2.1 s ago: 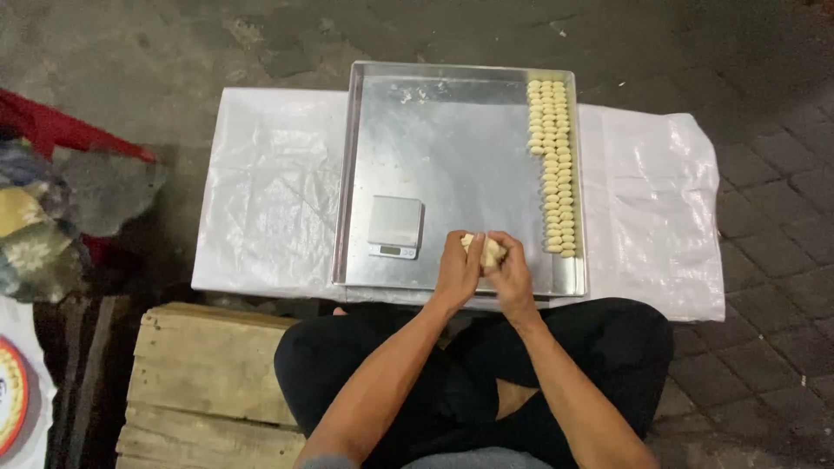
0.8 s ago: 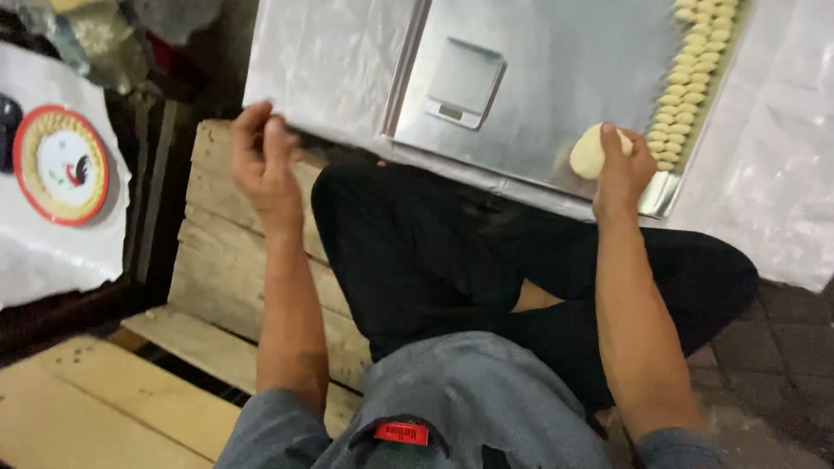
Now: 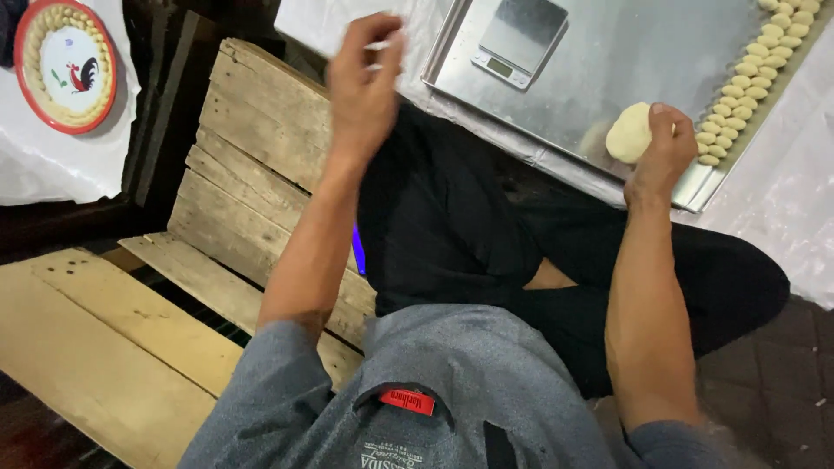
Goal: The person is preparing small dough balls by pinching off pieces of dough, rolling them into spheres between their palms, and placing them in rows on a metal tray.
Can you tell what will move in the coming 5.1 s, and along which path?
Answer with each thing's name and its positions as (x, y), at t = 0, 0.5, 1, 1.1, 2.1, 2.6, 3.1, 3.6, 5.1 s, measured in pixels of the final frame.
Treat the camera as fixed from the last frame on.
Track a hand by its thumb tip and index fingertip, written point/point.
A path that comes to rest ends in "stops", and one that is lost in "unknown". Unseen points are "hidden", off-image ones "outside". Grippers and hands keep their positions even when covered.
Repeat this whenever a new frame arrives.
large lump of pale yellow dough: (635, 133) (609, 114) (608, 137) (618, 131) (610, 129) (605, 137) (645, 116) (624, 81) (648, 28)
left hand: (398, 36)/(399, 23) (611, 93)/(602, 90) (625, 102)/(619, 121) (640, 102)/(627, 104) (626, 91)/(615, 87) (632, 91)/(615, 126) (618, 104)/(596, 102) (575, 174)/(568, 161) (578, 177)/(580, 157)
right hand: (657, 111)/(656, 109) (583, 129)/(630, 93) (581, 131)/(609, 85) (573, 159)/(613, 99) (567, 144)/(616, 104) (557, 146)/(615, 111) (635, 94)/(660, 105) (616, 64)/(619, 64) outside

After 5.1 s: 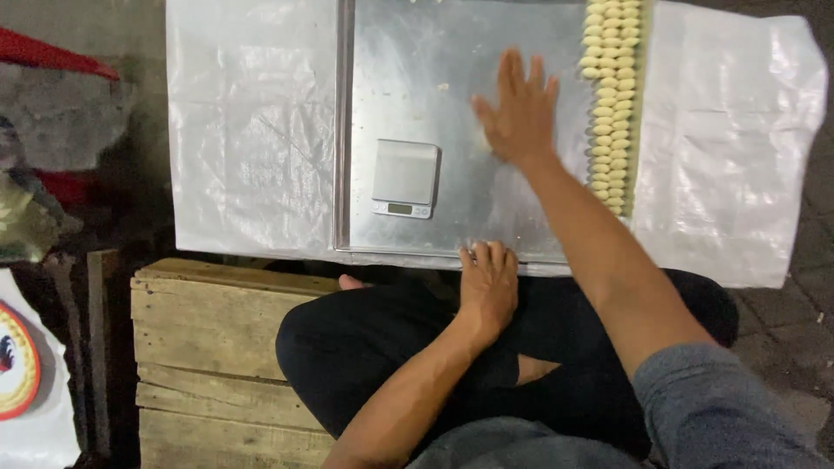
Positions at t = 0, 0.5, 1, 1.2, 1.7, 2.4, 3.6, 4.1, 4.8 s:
large lump of pale yellow dough: (506, 141) (500, 137) (537, 168) (530, 168) (522, 180) (511, 160) (492, 175) (499, 139) (488, 178)
right hand: (476, 96)/(508, 53) (469, 141)/(490, 127) (554, 160)/(545, 148) (516, 152)/(532, 154) (522, 157)/(524, 159) (488, 141)/(505, 148) (455, 171)/(481, 124) (462, 124)/(498, 81) (460, 195)/(477, 155)

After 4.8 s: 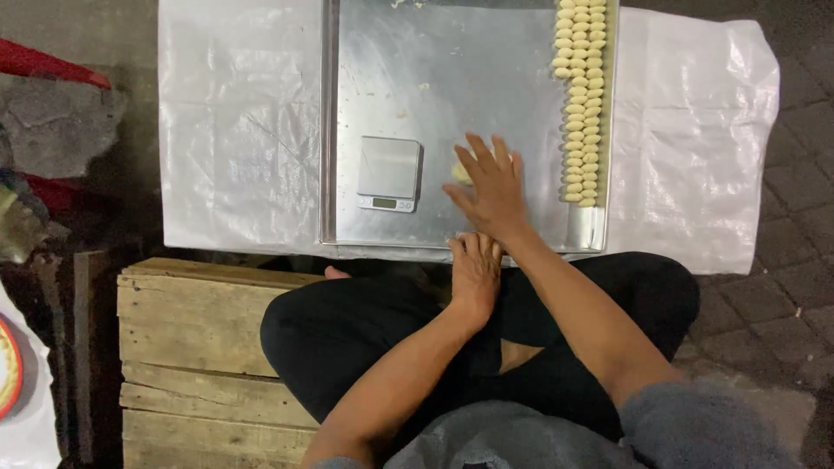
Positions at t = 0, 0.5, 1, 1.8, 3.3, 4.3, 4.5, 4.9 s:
large lump of pale yellow dough: (469, 171) (472, 128) (502, 147) hidden (496, 138) (480, 167) (478, 164) (474, 158)
right hand: (443, 187)/(458, 149) (468, 96)/(481, 58) (492, 138)/(496, 128) (474, 149)/(495, 112) (492, 129)/(496, 121) (484, 147)/(486, 141) (439, 148)/(470, 108) (450, 140)/(467, 116)

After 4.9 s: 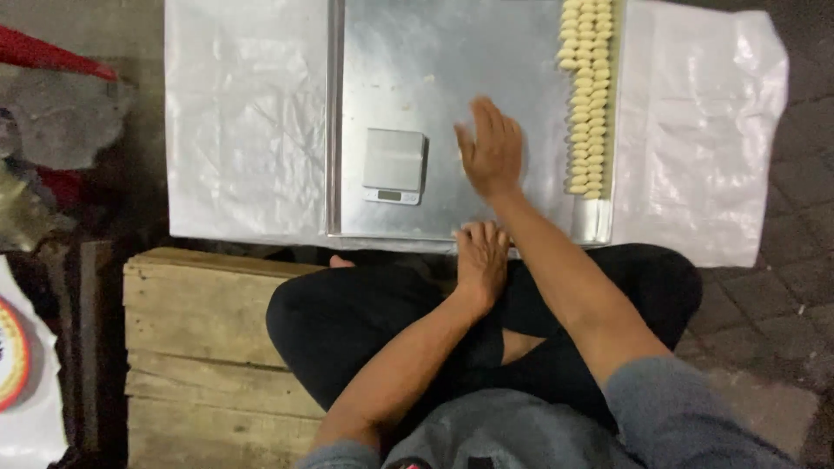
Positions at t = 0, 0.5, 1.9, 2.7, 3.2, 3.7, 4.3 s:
large lump of pale yellow dough: (478, 147) (473, 140) (492, 148) (501, 152) (502, 163) (490, 162) (510, 175)
left hand: (497, 255)/(490, 244) (498, 252)/(491, 238) (490, 134)/(486, 137) (516, 142)/(490, 160) (536, 154)/(515, 145) (474, 126)/(475, 162) (494, 126)/(510, 155)
right hand: (454, 128)/(471, 104) (463, 146)/(469, 118) (515, 134)/(501, 148) (525, 136)/(502, 164) (505, 132)/(481, 163) (507, 147)/(492, 177) (545, 131)/(486, 135)

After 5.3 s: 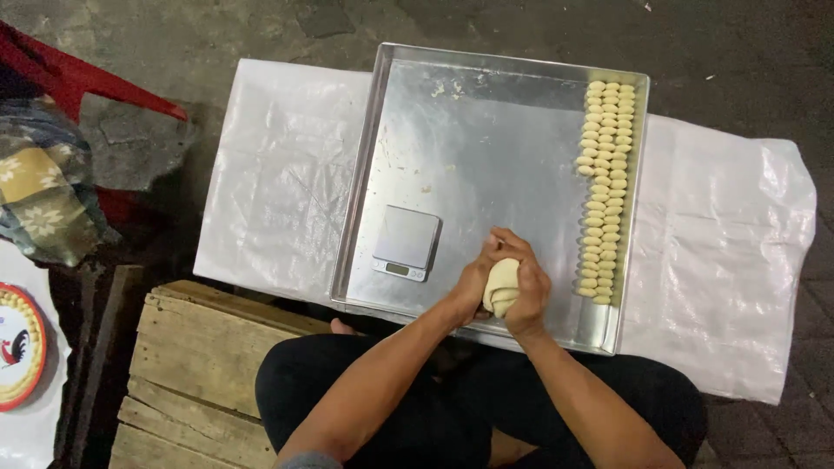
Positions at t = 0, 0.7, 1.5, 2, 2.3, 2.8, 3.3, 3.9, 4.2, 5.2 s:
large lump of pale yellow dough: (503, 287) (500, 272) (486, 286) (505, 270) (499, 267) (507, 250) (492, 265) (498, 253) (503, 272) (508, 231)
left hand: (494, 240)/(515, 272) (496, 241)/(488, 264) (490, 352)/(477, 332) (489, 356)/(480, 329) (484, 362)/(481, 331) (487, 359)/(482, 330) (488, 357)/(483, 327) (484, 337)/(482, 335) (469, 314)/(463, 300) (506, 249)/(517, 233)
right hand: (531, 260)/(490, 257) (515, 246)/(517, 232) (452, 283)/(479, 246) (505, 261)/(524, 243) (484, 258)/(499, 249) (472, 250)/(511, 236) (505, 259)/(497, 247) (494, 262)/(508, 226) (516, 283)/(522, 254) (518, 244)/(523, 235)

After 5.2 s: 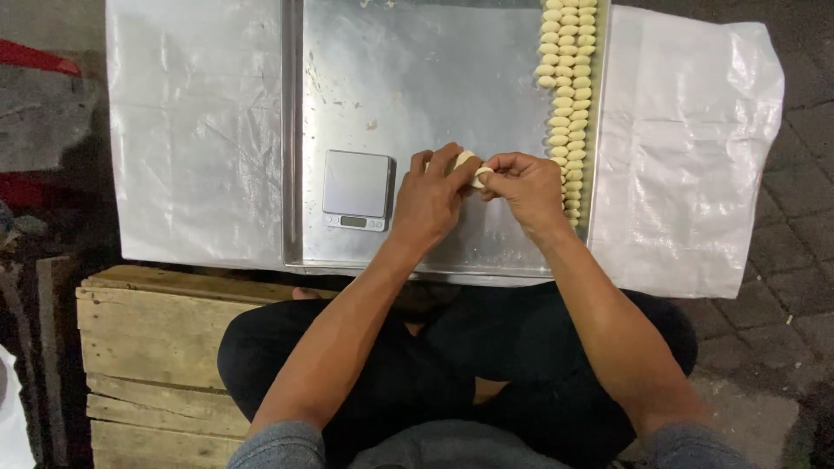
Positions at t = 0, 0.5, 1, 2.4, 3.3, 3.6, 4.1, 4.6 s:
large lump of pale yellow dough: (465, 165) (455, 172) (448, 179) (448, 179) (448, 179) (448, 179) (448, 179) hidden
small piece of pale yellow dough: (482, 177) (467, 192) (460, 174) (456, 170) (471, 175) (474, 184) (467, 184) hidden
left hand: (466, 186)/(476, 166) (447, 178)/(449, 158) (469, 185)/(465, 162) (452, 173)/(450, 164) (469, 177)/(471, 166) (474, 187)/(476, 168) (458, 179)/(463, 186) (476, 160)/(481, 149)
right hand: (478, 178)/(483, 168) (465, 192)/(470, 183) (467, 176)/(474, 166) (461, 176)/(460, 168) (479, 172)/(475, 174) (478, 173)/(481, 177) (469, 188)/(470, 179) (468, 176)/(474, 166)

